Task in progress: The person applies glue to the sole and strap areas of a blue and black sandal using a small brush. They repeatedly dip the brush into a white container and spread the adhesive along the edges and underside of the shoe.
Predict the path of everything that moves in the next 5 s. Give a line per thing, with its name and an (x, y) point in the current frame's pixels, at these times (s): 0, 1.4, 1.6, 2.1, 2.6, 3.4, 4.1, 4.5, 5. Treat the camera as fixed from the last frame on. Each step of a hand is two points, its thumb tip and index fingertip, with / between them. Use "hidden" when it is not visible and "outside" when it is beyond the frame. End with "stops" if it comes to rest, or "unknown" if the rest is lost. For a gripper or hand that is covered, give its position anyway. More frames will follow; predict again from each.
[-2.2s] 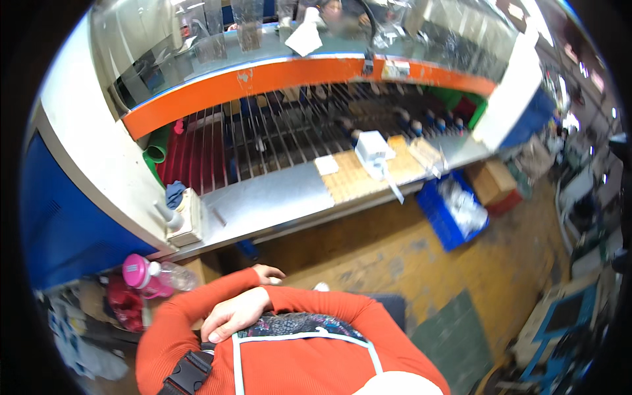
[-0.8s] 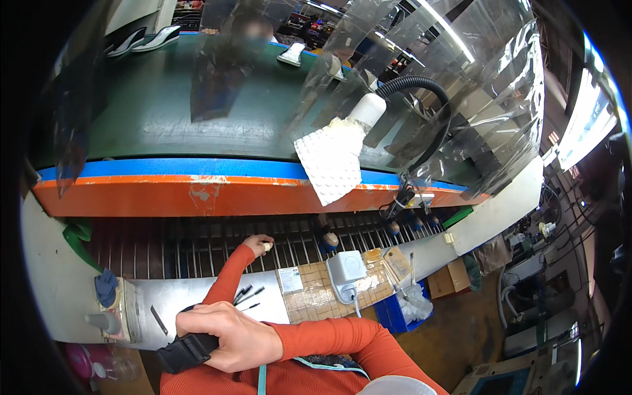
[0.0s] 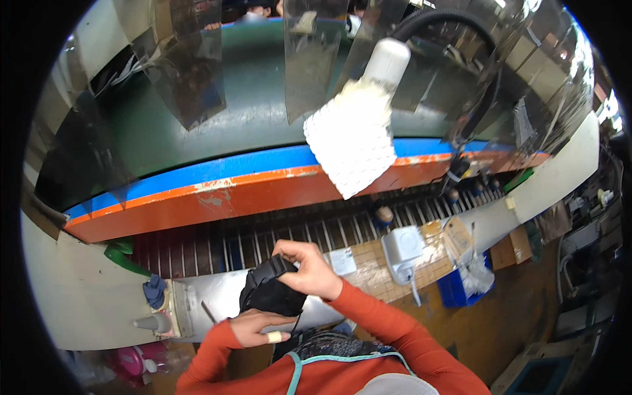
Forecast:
black waist bag: (271, 292) (284, 308) (287, 307) (264, 302) (264, 302) (264, 302) (262, 298) (282, 294) (302, 285)
small white glue brush: (414, 288) (414, 288) (414, 288) (414, 288) (414, 288) (414, 288) (414, 288) (412, 282) (427, 275)
left hand: (286, 341)/(296, 320) (277, 299)/(317, 296) (287, 301)/(323, 301) (434, 305)/(453, 279) (411, 308)/(419, 279) (382, 329)/(384, 302) (286, 321)/(282, 289) (293, 329)/(309, 300) (307, 323)/(327, 295)
right hand: (275, 272)/(277, 266) (384, 328)/(390, 313) (392, 330)/(396, 316) (431, 310)/(432, 299) (423, 300)/(421, 291) (439, 308)/(440, 300) (407, 297)/(415, 285) (409, 292)/(415, 291) (427, 283)/(427, 283)

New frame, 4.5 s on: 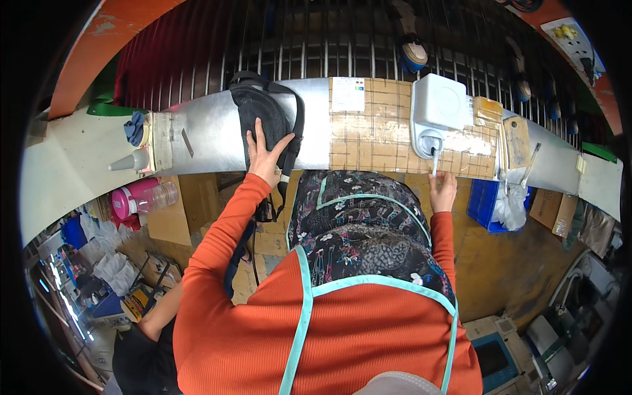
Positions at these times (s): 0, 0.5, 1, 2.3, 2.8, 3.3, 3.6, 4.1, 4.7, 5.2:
black waist bag: (262, 122) (286, 114) (293, 118) stops
small white glue brush: (436, 163) (455, 163) (481, 106) (490, 161) (443, 158) (459, 161) (453, 160) (456, 157) (457, 157) (446, 154)
black-strapped sandal on blue last: (411, 43) (411, 43) (411, 43) (385, 174) (241, 182) (342, 217) (275, 223) (290, 220) (263, 200) (289, 172)
left hand: (268, 168)/(292, 136) (282, 164)/(315, 133) (401, 133)/(409, 98) (370, 183)/(408, 155) (106, 133)/outside (216, 214)/(305, 100) (196, 178)/(212, 112) (229, 190)/(270, 133) (216, 157)/(244, 121) (211, 152)/(277, 123)
right hand: (430, 175)/(437, 176) (453, 176)/(454, 176) (481, 109)/(464, 108) (471, 167)/(458, 167) (440, 160)/(442, 159) (453, 169)/(457, 165) (447, 164)/(448, 161) (455, 165)/(455, 158) (454, 164)/(457, 160) (443, 159)/(444, 155)

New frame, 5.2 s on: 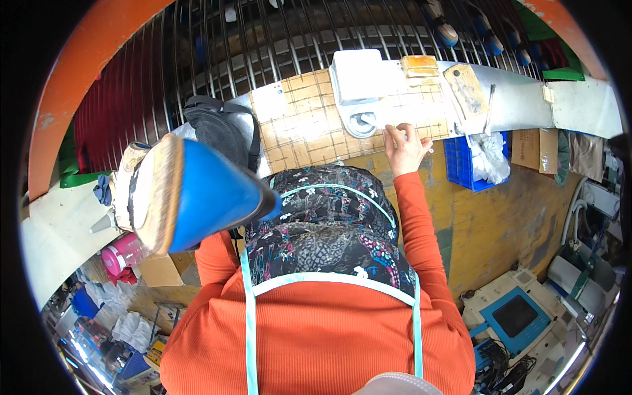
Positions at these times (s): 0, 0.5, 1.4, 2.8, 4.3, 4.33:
small white glue brush: (381, 125) (378, 128) (430, 107) (424, 27) (427, 49) (429, 45)
black-strapped sandal on blue last: (190, 194) (213, 132) (329, 90) (331, 99) (328, 103) (328, 105)
left hand: (136, 195)/(163, 158) (235, 166)/(188, 93) (314, 67)/(307, 42) (321, 95)/(327, 75) (313, 98)/(325, 79) (313, 99)/(324, 79)
right hand: (387, 133)/(387, 128) (383, 134)/(384, 131) (430, 130)/(441, 111) (442, 56)/(446, 36) (443, 64)/(441, 46) (445, 64)/(444, 47)

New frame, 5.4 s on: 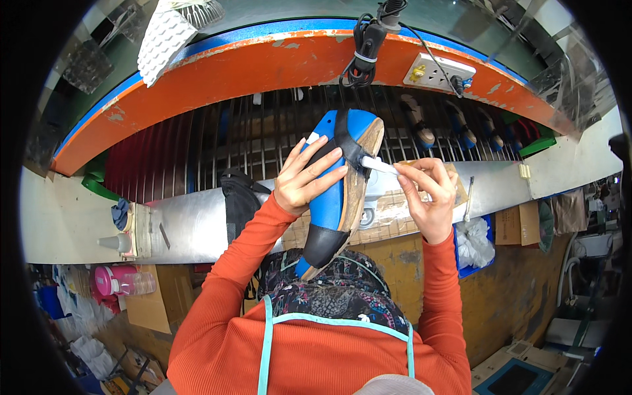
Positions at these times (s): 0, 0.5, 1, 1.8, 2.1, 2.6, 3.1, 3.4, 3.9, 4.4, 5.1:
small white glue brush: (386, 168) (379, 168) (385, 164) (380, 166) (386, 167) (370, 199) (368, 173) (367, 171) (367, 168) (364, 176) (358, 201)
black-strapped sandal on blue last: (340, 192) (337, 188) (340, 189) (336, 190) (339, 191) (333, 181) (330, 179) (329, 174) (327, 174) (326, 173) (322, 174)
left hand: (334, 183)/(342, 167) (328, 177)/(342, 164) (332, 180)/(342, 169) (329, 180)/(339, 170) (333, 180)/(339, 167) (326, 171)/(331, 158) (323, 174)/(332, 164) (321, 172)/(332, 163) unknown
right hand: (400, 178)/(399, 168) (401, 176)/(396, 166) (403, 173)/(401, 160) (398, 176)/(396, 164) (395, 183)/(393, 172) (380, 210)/(380, 199) (379, 193)/(380, 176) (379, 190)/(382, 173) (380, 183)/(382, 168) (383, 185)/(380, 174) (370, 211)/(370, 199)

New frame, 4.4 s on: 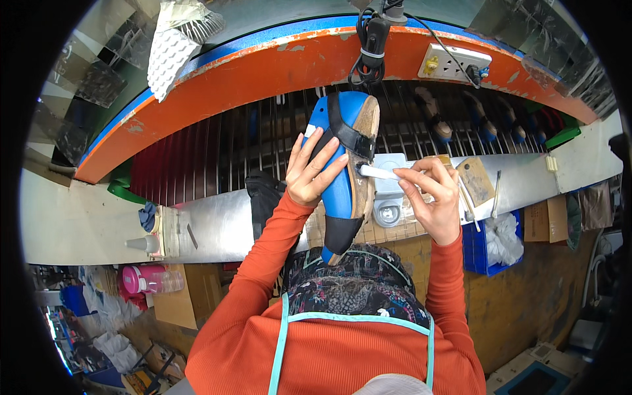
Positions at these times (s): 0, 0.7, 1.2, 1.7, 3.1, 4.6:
small white glue brush: (384, 175) (380, 200) (376, 213) (415, 215) (393, 226) (379, 210)
left hand: (338, 166)/(347, 157) (335, 163)/(336, 148) (332, 163)/(333, 147) (325, 169)/(319, 153) (338, 170)/(322, 147) (338, 162)/(330, 140)
right hand: (404, 182)/(400, 172) (391, 209)/(391, 198) (392, 214)/(390, 203) (415, 226)/(415, 217) (402, 235)/(406, 225) (390, 220)/(391, 207)

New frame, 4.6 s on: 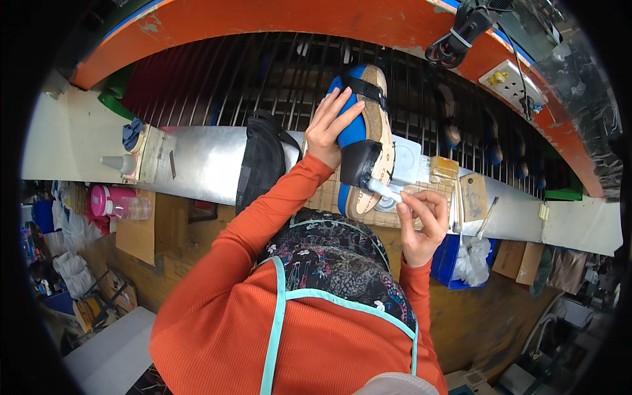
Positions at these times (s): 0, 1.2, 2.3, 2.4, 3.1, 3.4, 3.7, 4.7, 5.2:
small white glue brush: (389, 194) (394, 172) (402, 145) (399, 148) (397, 150) (397, 145) (397, 145) (395, 148) (387, 134)
black-strapped sandal on blue last: (364, 140) (355, 135) (364, 144) (363, 144) (362, 141) (365, 145) (365, 148) (365, 163) (367, 182)
left hand: (360, 129)/(364, 104) (346, 127)/(351, 97) (358, 137)/(359, 111) (357, 136)/(356, 110) (351, 154)/(353, 118) (347, 175)/(355, 131) (350, 190)/(360, 156) (351, 209)/(379, 174) (347, 220)/(385, 194)
right hand: (396, 207)/(403, 195) (400, 188)/(406, 178) (407, 157)/(410, 148) (407, 160)/(409, 150) (405, 161)/(409, 151) (407, 155)/(411, 145) (408, 153)/(410, 143) (406, 157)/(409, 147) (404, 144)/(404, 134)

